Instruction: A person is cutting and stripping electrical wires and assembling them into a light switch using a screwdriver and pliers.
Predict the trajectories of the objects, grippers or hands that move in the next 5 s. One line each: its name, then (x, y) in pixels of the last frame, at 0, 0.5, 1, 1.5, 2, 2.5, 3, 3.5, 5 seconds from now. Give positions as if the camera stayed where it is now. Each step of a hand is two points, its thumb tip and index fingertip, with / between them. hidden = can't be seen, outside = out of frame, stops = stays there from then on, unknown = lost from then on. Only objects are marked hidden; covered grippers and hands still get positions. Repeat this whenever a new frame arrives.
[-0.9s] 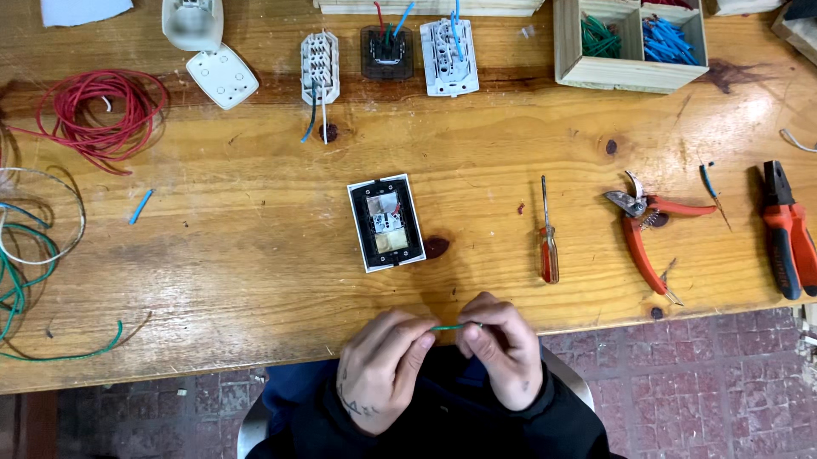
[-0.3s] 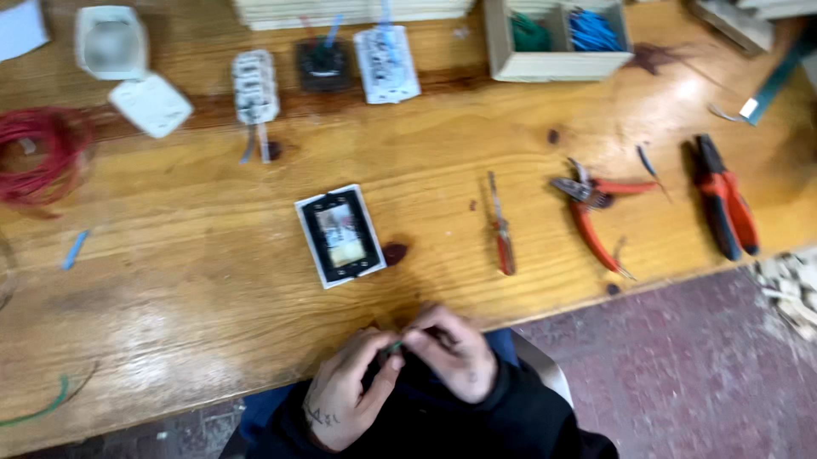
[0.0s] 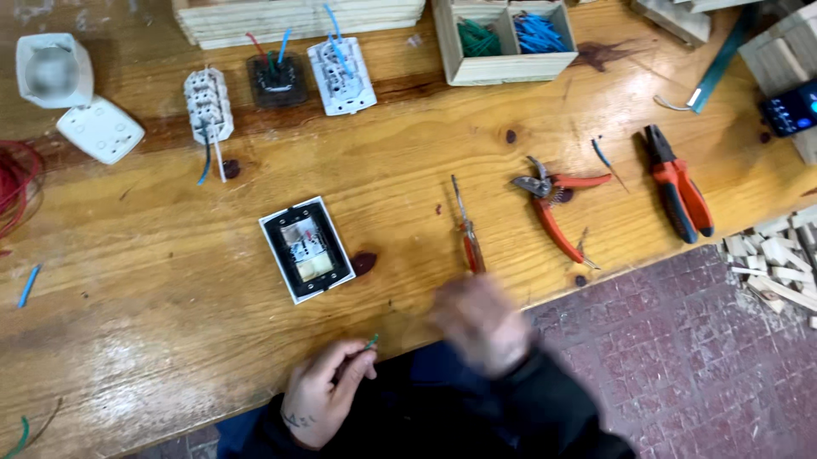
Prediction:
short green wire: (371, 342) (359, 334) (356, 321) (359, 325) (363, 330) (365, 337) (375, 341) (373, 350) (368, 347)
orange-handled cutting shears: (549, 198) (553, 196) (415, 327) (396, 339) (401, 337) (524, 227) (517, 215) stops
left hand: (370, 356)/(372, 350) (356, 349)/(364, 345) (358, 340)/(356, 330) (360, 351)/(363, 340) (354, 351)/(360, 329) (358, 352)/(358, 337) (373, 355)/(370, 342) (364, 364)/(386, 369) (360, 361)/(345, 368)
right hand: (441, 312)/(440, 303) (559, 229)/(571, 177) (428, 359)/(424, 300) (400, 346)/(407, 314) (402, 347)/(401, 299) (496, 250)/(536, 213) (418, 329)/(405, 309) (463, 281)/(453, 282) (390, 337)/(388, 337)

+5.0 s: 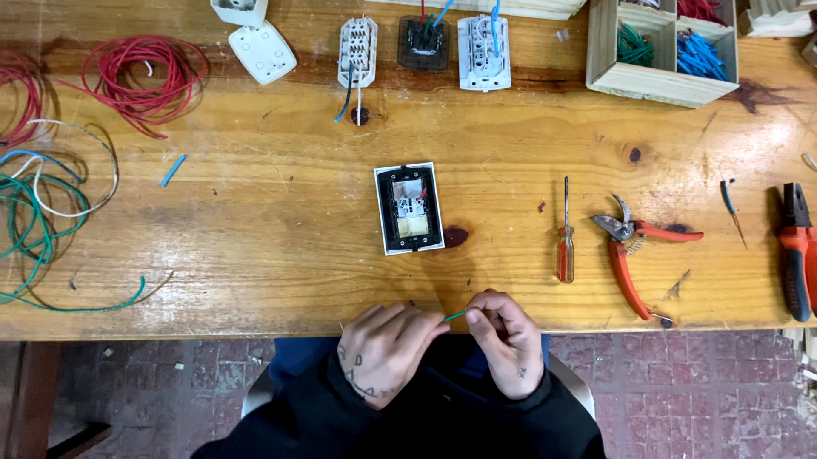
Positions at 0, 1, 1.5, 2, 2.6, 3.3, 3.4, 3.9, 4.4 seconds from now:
short green wire: (454, 316) (456, 349) (465, 331) (446, 306) (444, 297) (452, 296) (457, 295) stops
four-compartment wooden box of wire pieces: (665, 32) (665, 32) (665, 32) (665, 32) (665, 32) (665, 32) (665, 32) (667, 21) (687, 14)
left hand: (451, 325)/(435, 327) (438, 350)/(437, 371) (450, 336)/(434, 334) (424, 310)/(424, 313) (426, 305)/(424, 300) (436, 305)/(430, 302) (440, 305)/(432, 301) (444, 302)/(432, 304) (447, 303)/(433, 305)
right hand: (473, 315)/(470, 314) (479, 343)/(477, 345) (491, 328)/(489, 330) (648, 43)/(615, 43) (575, 223)/(559, 225) (584, 78)/(584, 86) (590, 77)/(586, 83) (623, 41)/(605, 14) (624, 66)/(623, 37)

